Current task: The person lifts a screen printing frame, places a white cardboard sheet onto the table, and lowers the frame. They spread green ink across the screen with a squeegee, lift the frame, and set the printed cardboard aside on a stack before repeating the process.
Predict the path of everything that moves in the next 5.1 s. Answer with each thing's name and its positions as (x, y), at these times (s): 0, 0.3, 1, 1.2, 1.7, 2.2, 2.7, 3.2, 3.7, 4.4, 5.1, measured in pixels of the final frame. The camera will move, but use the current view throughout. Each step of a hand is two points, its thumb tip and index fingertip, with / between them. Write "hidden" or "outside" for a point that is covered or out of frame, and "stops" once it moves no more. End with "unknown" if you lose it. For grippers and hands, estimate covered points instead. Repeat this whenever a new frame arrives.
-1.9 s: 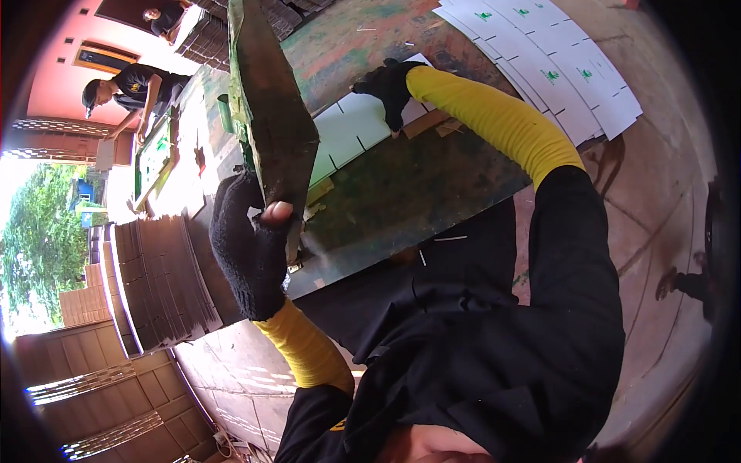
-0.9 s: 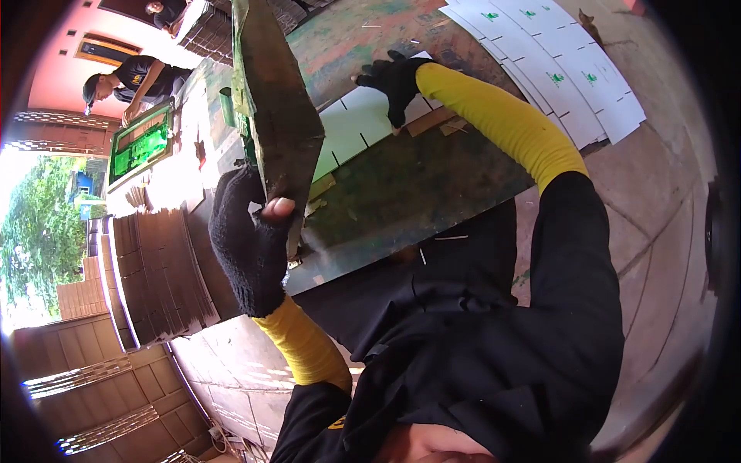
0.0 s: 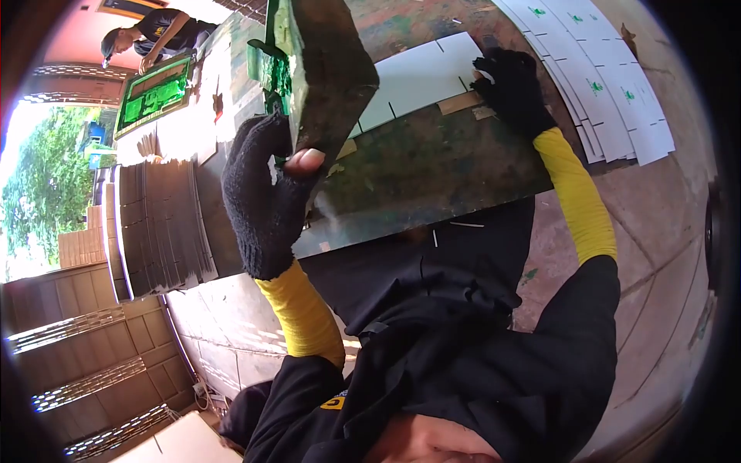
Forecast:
wooden screen printing frame: (318, 81) (346, 81) (361, 117) (358, 120) (355, 116) (359, 119) (354, 122) (361, 117) (366, 128) (362, 121) (365, 120)
green ink-covered squeegee: (264, 64) (264, 64) (264, 64) (264, 64) (260, 100) (251, 126) (259, 117) (336, 64) (344, 98) (265, 100) (245, 171)
white slotted cardboard sheet: (405, 83) (463, 52) (463, 52) hidden hidden hidden hidden hidden hidden hidden hidden
left hand: (324, 153)/(287, 128) (410, 149)/(377, 121) (465, 167)/(447, 144) (464, 164)/(445, 142) (460, 164)/(445, 139) (464, 165)/(445, 145) (463, 164)/(445, 140) (467, 164)/(447, 141) (464, 162)/(444, 144) (463, 162)/(443, 144) (468, 150)/(451, 130)
right hand: (477, 81)/(478, 61) (486, 87)/(486, 74) (480, 66)/(485, 59) (418, 26)/(427, 15) (305, 73)/(304, 48) (311, 106)/(310, 73) (319, 78)/(338, 50) (371, 51)/(380, 20) (387, 75)/(404, 49) (298, 67)/(316, 49) (295, 152)/(303, 125)

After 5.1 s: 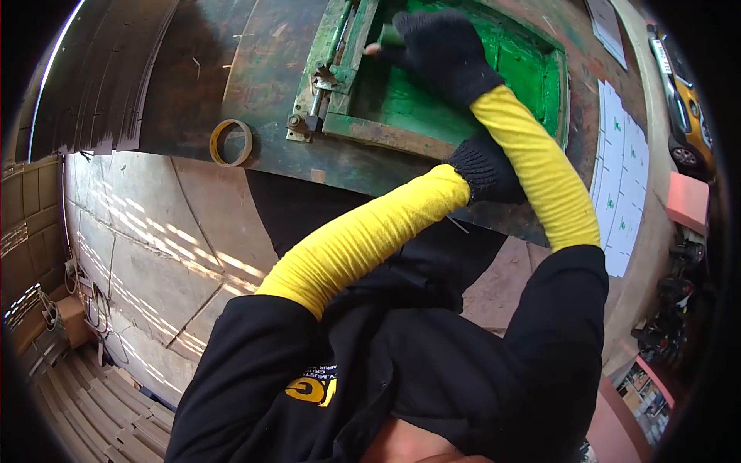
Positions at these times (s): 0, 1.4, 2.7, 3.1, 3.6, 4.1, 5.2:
wooden screen printing frame: (457, 81) (537, 77) (619, 53) (618, 60) (643, 82) (626, 98) (466, 77)
green ink-covered squeegee: (399, 49) outside stops
white slotted cardboard sheet: hidden hidden (531, 49) (636, 204) (631, 208) (635, 199) (635, 199)
left hand: (531, 189)/(528, 162) (568, 210)/(565, 177) (590, 146)/(528, 72) (587, 149)/(533, 70) (616, 192)/(561, 95) (587, 177)/(559, 112) (525, 199)/(519, 169)
right hand: (374, 54)/(403, 35) (584, 60)/(582, 53) (553, 122)/(587, 64) (628, 206)/(657, 206) (637, 204)/(661, 212) (561, 150)/(566, 138) (483, 1)/outside

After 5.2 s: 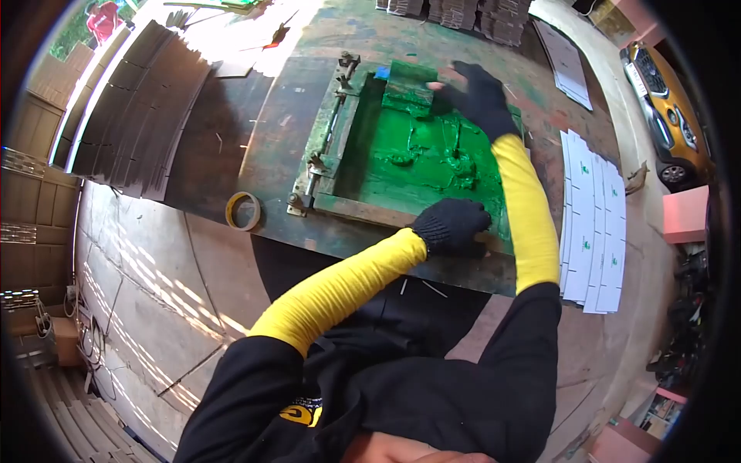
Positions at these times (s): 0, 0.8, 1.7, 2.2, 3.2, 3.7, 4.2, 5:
wooden screen printing frame: (426, 156) (423, 155) (424, 165) (422, 155) (415, 157) (415, 150) (433, 154) (497, 132)
green ink-covered squeegee: (410, 88) (428, 104) (479, 161) (424, 96) (368, 102) (400, 84) (426, 68) (426, 68)
left hand: (485, 253)/(479, 228) (480, 251)/(478, 227) (483, 251)/(477, 229) (482, 252)/(479, 229) (479, 252)/(480, 229) (481, 251)/(478, 231) (496, 254)/(486, 228) (459, 196)/(431, 163)
right hand: (435, 88)/(455, 61) (414, 105)/(435, 85) (463, 166)/(491, 154) (410, 97)/(435, 88) (372, 110)/(402, 94) (389, 68)/(417, 58) (563, 112)/(563, 114) (457, 190)/(454, 118)

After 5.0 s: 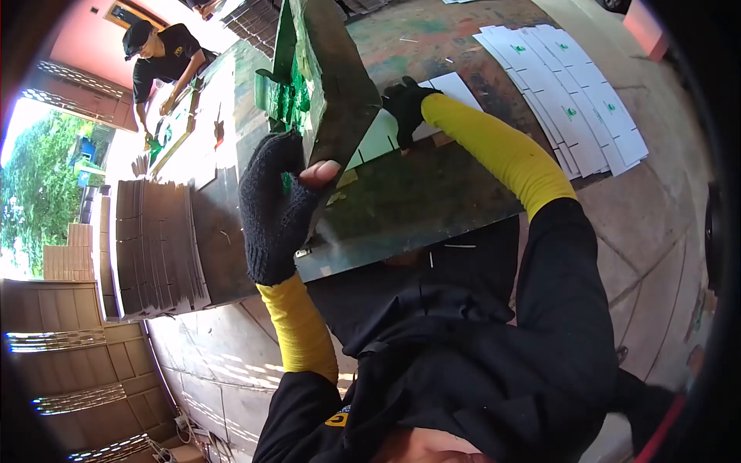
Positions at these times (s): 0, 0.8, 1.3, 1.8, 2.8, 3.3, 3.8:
wooden screen printing frame: (324, 98) (323, 95) (335, 87) (368, 121) (358, 147) (360, 153) (362, 155)
green ink-covered squeegee: (272, 93) (272, 93) (272, 93) (272, 93) (306, 106) (316, 114) (367, 97)
white slotted cardboard sheet: (399, 122) (512, 48) (535, 82) stops
left hand: (333, 165)/(301, 159) (330, 163)/(301, 156) (350, 164)/(317, 157) (450, 173)/(426, 157) (456, 183)/(441, 168) (460, 189)/(446, 168) (459, 189)/(443, 171)
right hand: (411, 152)/(370, 99) (534, 94)/(551, 45) (529, 78)/(560, 52) (479, 120)/(475, 110) (300, 105)/(302, 73) (328, 122)/(331, 94) (376, 101)/(389, 75)

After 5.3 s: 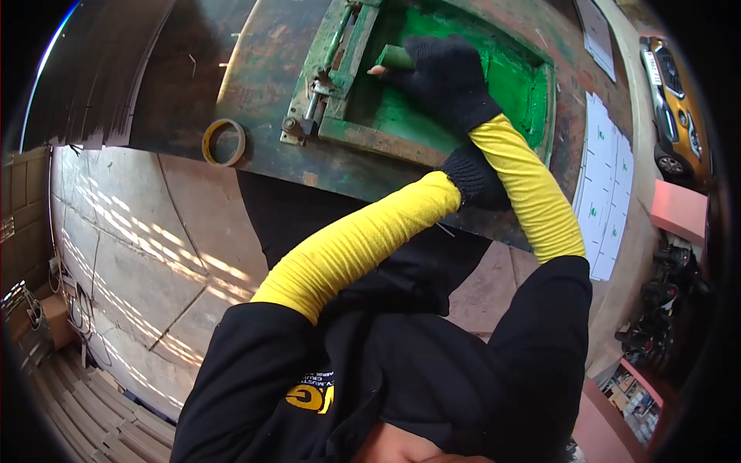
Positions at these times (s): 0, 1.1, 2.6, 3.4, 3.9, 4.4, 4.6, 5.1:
wooden screen printing frame: (446, 87) (463, 92) (602, 133) (604, 115) (631, 136) (631, 167) (620, 168) (486, 100)
green ink-covered squeegee: (399, 67) outside stops
white slotted cardboard sheet: hidden hidden (541, 102) (596, 157) (609, 209) (607, 216) stops
left hand: (519, 192)/(520, 164) (511, 203)/(506, 175) (545, 207)/(556, 185) (543, 158)/(513, 95) (561, 180)/(543, 117) (559, 201)/(557, 183) (561, 207)/(554, 186) (566, 218)/(554, 176)
right hand: (375, 71)/(410, 48) (581, 12)/(583, 20) (481, 78)/(483, 52) (584, 216)/(627, 205) (607, 229)/(630, 242) (500, 189)/(505, 180) (412, 201)/(417, 187) (271, 197)/(281, 169)

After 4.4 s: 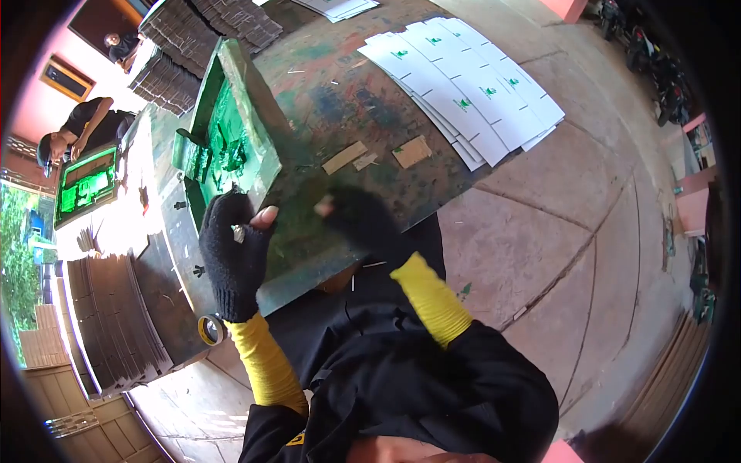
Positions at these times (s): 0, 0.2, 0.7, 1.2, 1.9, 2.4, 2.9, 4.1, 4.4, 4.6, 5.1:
wooden screen printing frame: (232, 145) (222, 167) (186, 241) (186, 242) (204, 235) (197, 233) (218, 215) (270, 175) stops
roll of tape: (211, 330) (211, 330) (211, 330) (240, 330) (239, 352) (239, 300) (248, 285) stops
left hand: (273, 209)/(246, 214) (282, 208)/(251, 215) (256, 225)/(230, 221) (250, 232)/(227, 224) (273, 228)/(253, 218) (264, 226)/(245, 215) (309, 214)/(284, 196) (292, 208)/(278, 197) (168, 336)/(186, 293) (163, 317)/(185, 273) (111, 408)/(108, 386)
right hand: (321, 217)/(327, 204) (280, 286)/(282, 273) (233, 341)/(227, 324) (246, 340)/(240, 331) (258, 360)/(244, 345) (260, 311)/(244, 298) (259, 297)/(254, 274) (335, 228)/(342, 223) (332, 231)/(338, 225) (332, 227)/(340, 224) (327, 227)/(344, 231)

